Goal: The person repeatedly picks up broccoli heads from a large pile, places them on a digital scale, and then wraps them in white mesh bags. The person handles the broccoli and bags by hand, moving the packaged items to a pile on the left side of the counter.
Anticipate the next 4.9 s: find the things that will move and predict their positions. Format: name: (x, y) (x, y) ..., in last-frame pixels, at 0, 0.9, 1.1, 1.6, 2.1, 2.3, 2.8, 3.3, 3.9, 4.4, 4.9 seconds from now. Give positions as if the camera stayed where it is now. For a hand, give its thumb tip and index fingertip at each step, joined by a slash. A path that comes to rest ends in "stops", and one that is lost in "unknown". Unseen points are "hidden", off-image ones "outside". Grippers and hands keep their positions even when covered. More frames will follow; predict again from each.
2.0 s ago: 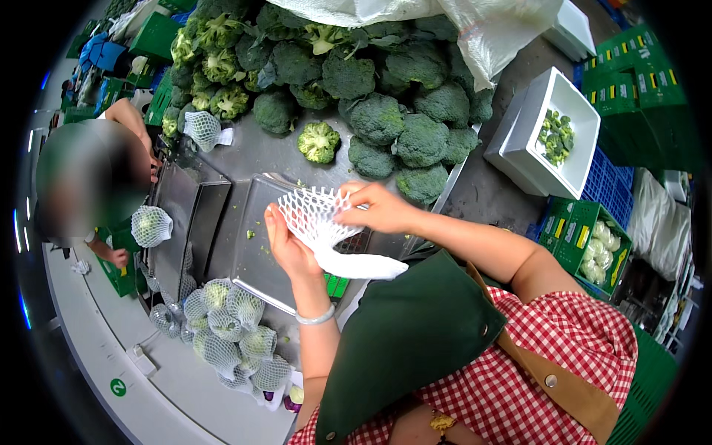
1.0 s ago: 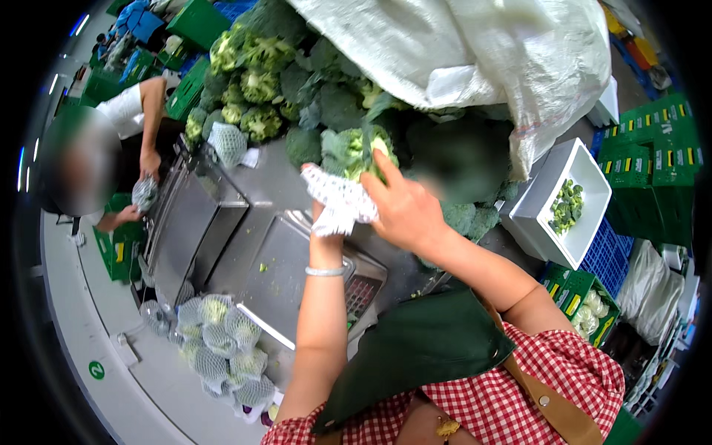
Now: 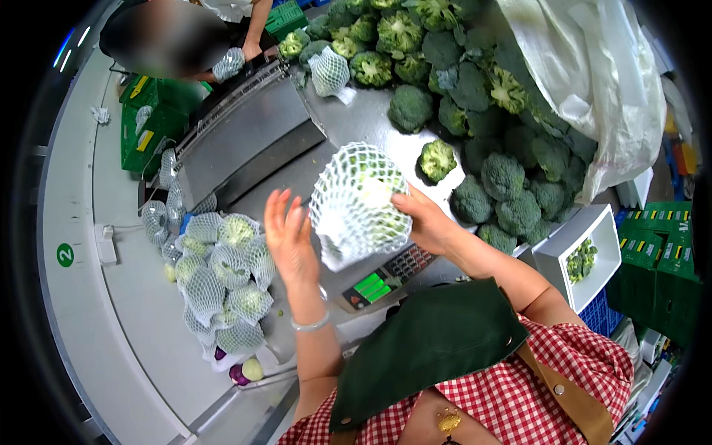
white foam mesh sleeve: (358, 206) (222, 117) (221, 124) (221, 124) (221, 124) (221, 124) (221, 124) (221, 124) (221, 124) hidden hidden
white foam mesh sleeve: hidden hidden (518, 24) (468, 268) (458, 248) (478, 239) (492, 179) (431, 241) (344, 227) (339, 220) (214, 97)
broccoli head: (363, 206) (221, 119) (220, 125) (220, 125) (220, 125) (220, 125) (220, 125) (220, 125) (220, 125) hidden hidden
broccoli head: (503, 176) (503, 176) (503, 176) (503, 176) (503, 176) (503, 176) (491, 179) (434, 242) (344, 225) (340, 221) (213, 98)
left hand: (295, 213)/(290, 189) (215, 122)/(194, 130) (359, 135)/(313, 101) (470, 202)/(468, 188) (483, 194)/(484, 185) (488, 199)/(491, 194) (477, 168)/(470, 174) (386, 205)/(426, 196) (319, 237)/(304, 217) (356, 250)/(323, 215) (222, 101)/(196, 96)
right hand: (389, 196)/(374, 177) (612, 24)/(616, 19) (539, 67)/(545, 59) (481, 221)/(474, 197) (496, 223)/(493, 213) (534, 202)/(524, 199) (515, 176)/(521, 171) (469, 209)/(466, 212) (347, 234)/(352, 190) (438, 214)/(435, 203) (466, 177)/(464, 166)

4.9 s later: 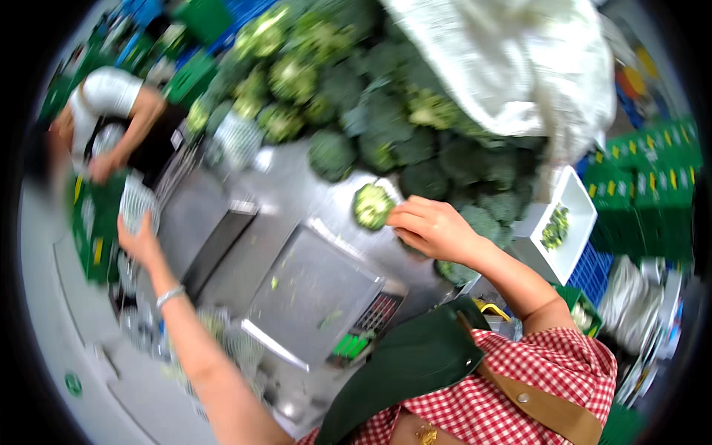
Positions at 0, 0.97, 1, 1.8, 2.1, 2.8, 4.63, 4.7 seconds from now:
white foam mesh sleeve: (138, 206) (176, 227) (176, 227) (176, 227) (176, 227) (176, 227) hidden hidden
white foam mesh sleeve: hidden (407, 305) (408, 304) (442, 231) (394, 280) (355, 311) (153, 223) (153, 223)
broccoli head: (138, 208) (176, 227) (176, 227) (176, 227) (176, 227) (176, 227) hidden hidden
broccoli head: (481, 224) (481, 224) (481, 224) (460, 230) (450, 240) (356, 314) (153, 223) (153, 223)
left hand: (146, 211)/(121, 213) (396, 275)/(397, 266) (402, 275)/(403, 265) (443, 222)/(429, 215) (398, 245)/(434, 241) (312, 316)/(314, 297) (392, 262)/(410, 253) (388, 261)/(418, 256)
right hand: (402, 233)/(397, 223) (430, 285)/(415, 251) (427, 287)/(415, 252) (479, 225)/(482, 216) (466, 281)/(463, 263) (392, 308)/(365, 312) (432, 293)/(417, 271) (449, 285)/(431, 279)

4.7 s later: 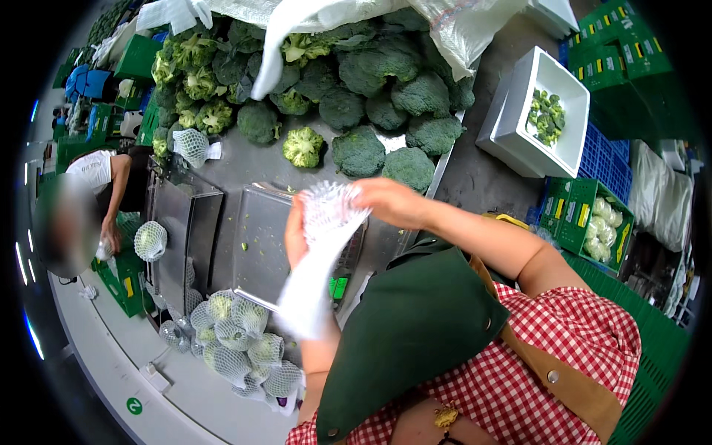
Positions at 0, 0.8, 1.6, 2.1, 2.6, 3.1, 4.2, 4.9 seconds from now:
white foam mesh sleeve: (320, 250) (349, 159) (277, 267) (265, 268) (178, 245) (144, 236) (155, 232) (155, 232)
white foam mesh sleeve: (270, 61) (270, 61) (270, 61) (270, 61) (318, 63) (252, 222) (413, 254) (382, 194)
broccoli head: (358, 152) (349, 160) (283, 267) (269, 266) (177, 247) (142, 237) (154, 231) (154, 231)
broccoli head: (407, 170) (407, 170) (407, 170) (407, 170) (407, 170) (407, 170) (407, 170) (375, 161)
left hand: (296, 199)/(327, 184) (321, 162)/(329, 162) (249, 272)/(251, 261) (245, 317)/(224, 328) (191, 249)/(174, 252) (144, 233)/(119, 246) (390, 238)/(400, 218) (347, 182)/(351, 175)
right hand: (355, 204)/(338, 203) (364, 133)/(360, 122) (283, 247)/(280, 239) (323, 163)/(294, 160) (330, 53)/(310, 49) (271, 224)/(277, 218) (413, 195)/(402, 197) (412, 177)/(404, 147)

